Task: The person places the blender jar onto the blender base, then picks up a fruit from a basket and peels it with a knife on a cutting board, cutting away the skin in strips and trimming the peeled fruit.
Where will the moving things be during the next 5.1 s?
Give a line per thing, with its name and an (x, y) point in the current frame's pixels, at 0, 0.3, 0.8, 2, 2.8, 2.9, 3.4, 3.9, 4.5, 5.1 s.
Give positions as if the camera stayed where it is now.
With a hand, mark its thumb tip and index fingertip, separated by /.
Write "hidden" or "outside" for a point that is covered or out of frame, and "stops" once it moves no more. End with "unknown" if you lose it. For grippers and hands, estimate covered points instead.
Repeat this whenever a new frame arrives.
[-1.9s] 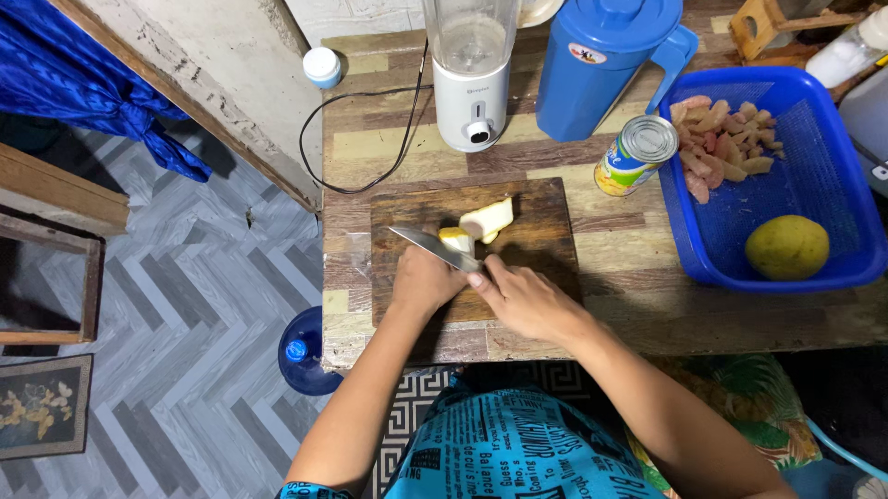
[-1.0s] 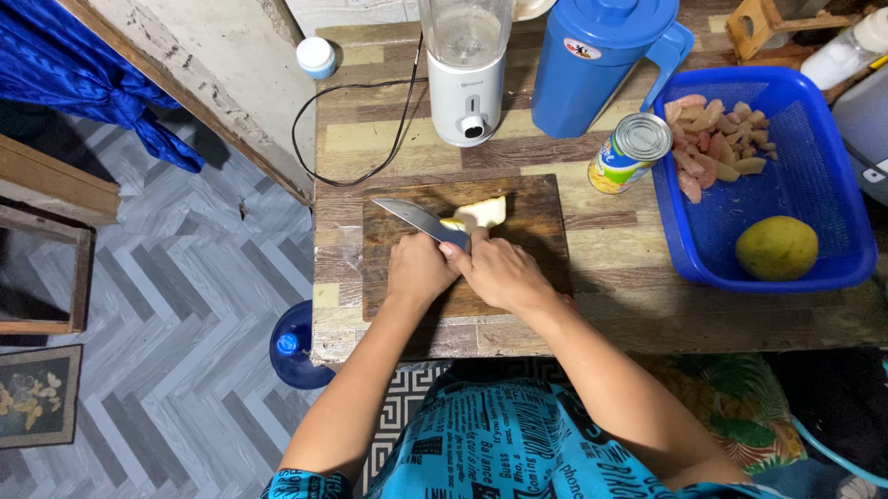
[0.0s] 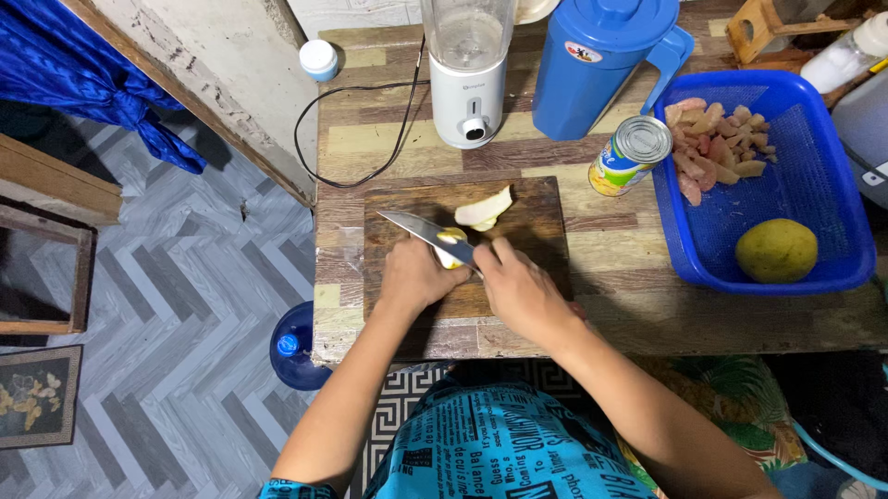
kitchen knife with red handle: (444, 241) (458, 244) (465, 228) (448, 221) (456, 227) (459, 235) (438, 266) (426, 249) (452, 254) (453, 250)
partly peeled yellow citrus fruit: (450, 248) (452, 242) (450, 242) (440, 243) (430, 252) (435, 253) (439, 252) (443, 249) (440, 260) (433, 257)
left hand: (469, 273)/(443, 242) (470, 266)/(445, 247) (467, 263)/(442, 236) (461, 259)/(434, 231) (437, 279)/(420, 226) (444, 282)/(421, 224) (455, 276)/(434, 265) (452, 269)/(435, 263) (455, 277)/(415, 251) (455, 270)/(415, 251)
right hand: (484, 279)/(482, 261) (508, 287)/(502, 273) (505, 264)/(503, 257) (483, 268)/(480, 249) (491, 262)/(485, 255) (493, 270)/(485, 257) (499, 311)/(477, 281) (473, 288)/(463, 275) (501, 307)/(491, 281) (496, 296)/(490, 285)

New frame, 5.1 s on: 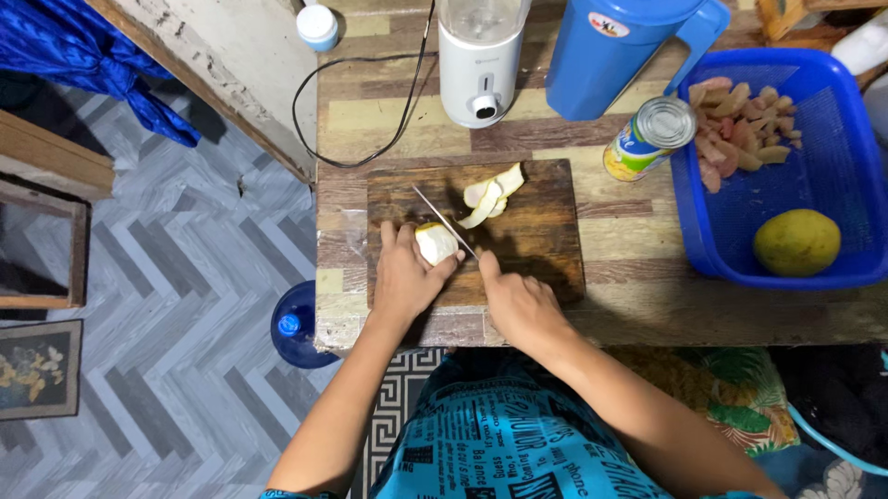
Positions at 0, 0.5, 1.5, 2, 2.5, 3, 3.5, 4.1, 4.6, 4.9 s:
kitchen knife with red handle: (457, 236) (454, 230) (444, 229) (448, 219) (450, 233) (423, 255) (425, 253) (424, 240) (423, 221) (443, 223)
partly peeled yellow citrus fruit: (436, 243) (420, 242) (417, 248) (417, 252) (428, 243) (430, 240) (428, 237) (431, 233) (429, 238) (427, 241)
left hand: (459, 256)/(417, 236) (443, 248)/(415, 228) (438, 253)/(413, 228) (432, 265)/(416, 228) (436, 273)/(402, 195) (449, 265)/(411, 239) (446, 261)/(424, 251) (440, 245)/(426, 244) (446, 254)/(410, 230) (448, 263)/(407, 229)
right hand: (501, 284)/(495, 272) (495, 280)/(488, 266) (463, 275)/(472, 256) (487, 273)/(477, 249) (485, 273)/(478, 254) (483, 298)/(461, 265) (483, 295)/(466, 267) (476, 276)/(462, 257) (468, 263)/(461, 250) (489, 269)/(479, 246)

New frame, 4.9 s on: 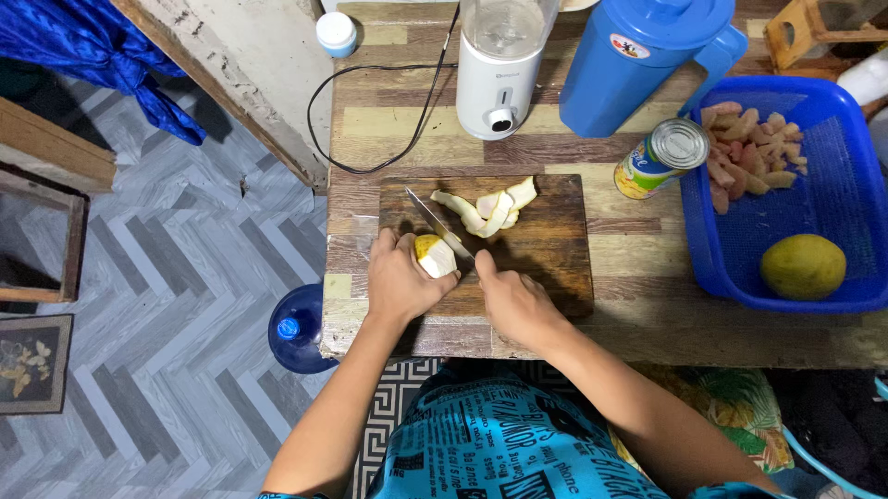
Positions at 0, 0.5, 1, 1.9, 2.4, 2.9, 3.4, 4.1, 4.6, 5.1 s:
kitchen knife with red handle: (451, 238) (454, 243) (469, 230) (422, 274) (420, 252) (419, 230) (433, 260) (431, 232) (426, 228) (437, 239)
partly peeled yellow citrus fruit: (434, 255) (428, 257) (418, 267) (422, 256) (431, 246) (428, 250) (421, 262) (417, 259) (414, 261) (424, 256)
left hand: (454, 278)/(414, 242) (449, 279)/(419, 247) (438, 292)/(415, 241) (446, 279)/(401, 231) (449, 263)/(428, 258) (448, 262)/(414, 259) (440, 278)/(402, 241) (440, 273)/(399, 241) (438, 276)/(397, 238) (442, 279)/(408, 235)
right hand: (495, 286)/(485, 262) (476, 293)/(481, 277) (501, 286)/(492, 267) (481, 311)/(460, 286) (468, 289)/(460, 273) (462, 274)/(454, 257) (478, 312)/(474, 297) (473, 279)/(467, 263) (461, 279)/(456, 252) (493, 286)/(484, 273)

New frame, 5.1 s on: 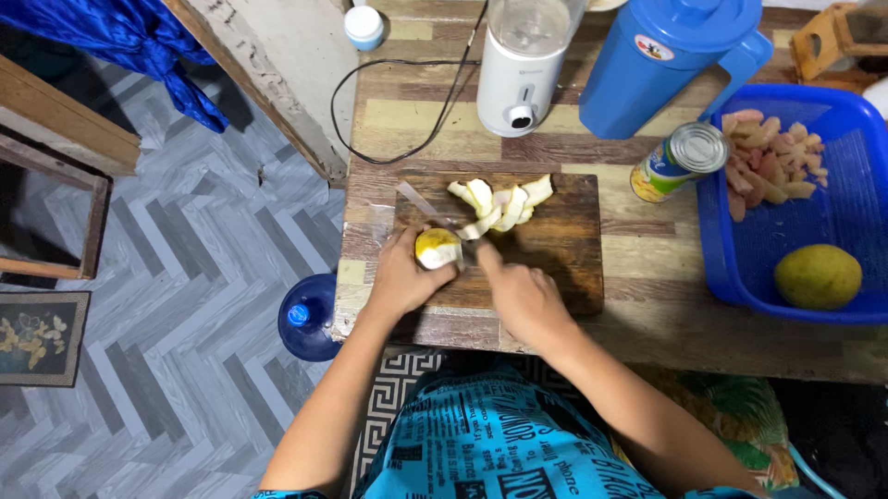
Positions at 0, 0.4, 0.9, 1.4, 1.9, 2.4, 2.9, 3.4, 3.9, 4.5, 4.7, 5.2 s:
kitchen knife with red handle: (451, 231) (447, 262) (450, 253) (444, 245) (442, 231) (448, 225) (453, 225) (447, 222) (445, 227) (468, 221) (440, 248) (446, 257)
left hand: (454, 271)/(422, 226) (465, 265)/(449, 255) (463, 258)/(447, 252) (462, 260)/(437, 242) (462, 265)/(429, 250) (458, 267)/(434, 238) (455, 269)/(431, 241) (450, 262)/(426, 238) (452, 270)/(424, 235) (442, 286)/(421, 211) (458, 272)/(427, 231) (465, 260)/(439, 255)
right hand: (504, 281)/(496, 268) (502, 302)/(485, 278) (493, 285)/(480, 264) (495, 286)/(484, 271) (491, 274)/(482, 262) (495, 270)/(484, 246) (477, 264)/(476, 235) (469, 267)/(469, 233) (483, 282)/(473, 259) (508, 267)/(496, 250) (487, 286)/(469, 259) (493, 289)/(473, 263)

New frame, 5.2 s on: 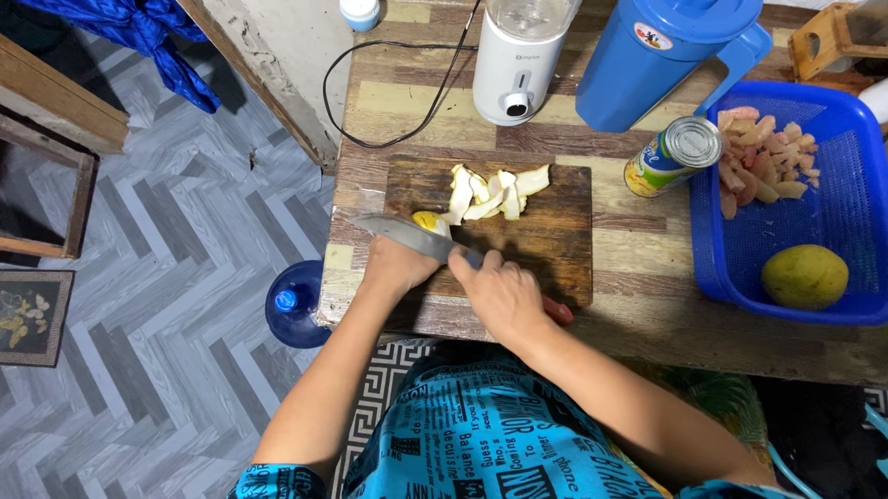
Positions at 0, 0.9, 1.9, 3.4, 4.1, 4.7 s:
kitchen knife with red handle: (436, 245) (424, 225) (443, 238) (432, 219) (468, 229) (447, 215)
partly peeled yellow citrus fruit: (431, 226) (428, 234) (422, 245) (423, 253) (422, 254) (431, 244)
left hand: (455, 248)/(429, 243) (446, 251)/(422, 219) (445, 263)/(414, 222) (443, 274)/(420, 225) (443, 273)/(416, 225) (448, 271)/(418, 235)
right hand: (481, 278)/(463, 252) (473, 266)/(463, 250) (490, 282)/(482, 259) (465, 266)/(463, 247) (467, 255)/(469, 236) (469, 261)/(470, 246)

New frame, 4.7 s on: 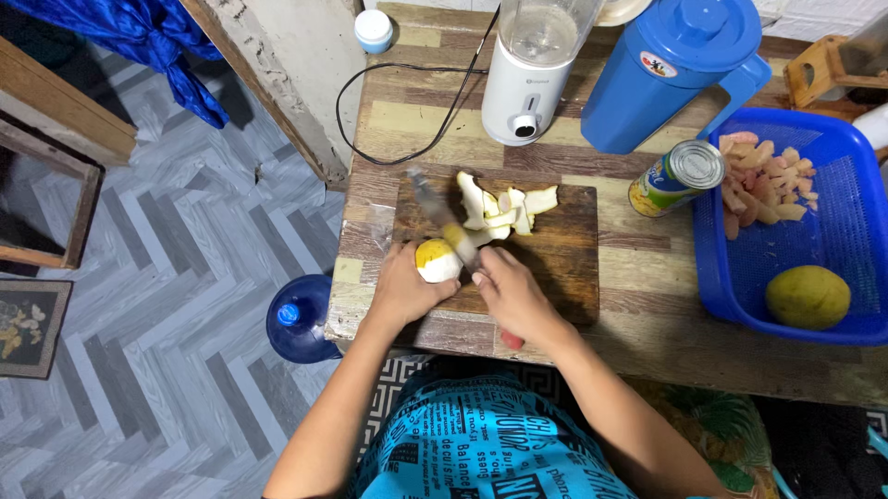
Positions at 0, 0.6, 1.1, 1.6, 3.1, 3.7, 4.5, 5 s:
kitchen knife with red handle: (455, 233) (445, 262) (451, 274) (441, 259) (442, 235) (444, 227) (459, 248) (448, 248)
partly peeled yellow citrus fruit: (438, 261) (444, 253) (447, 250) (448, 246) (441, 256) (441, 262) (438, 269) (435, 272)
left hand: (454, 287)/(426, 251) (461, 281)/(431, 272) (469, 277)/(440, 260) (465, 267)/(446, 264) (455, 273)/(425, 250) (461, 275)/(431, 254) (455, 281)/(433, 254) (454, 291)/(430, 255)
right hand: (475, 278)/(476, 263) (496, 297)/(475, 266) (499, 305)/(482, 278) (484, 287)/(472, 267) (494, 278)/(481, 253) (496, 274)/(479, 245) (493, 286)/(484, 261) (486, 284)/(480, 276)

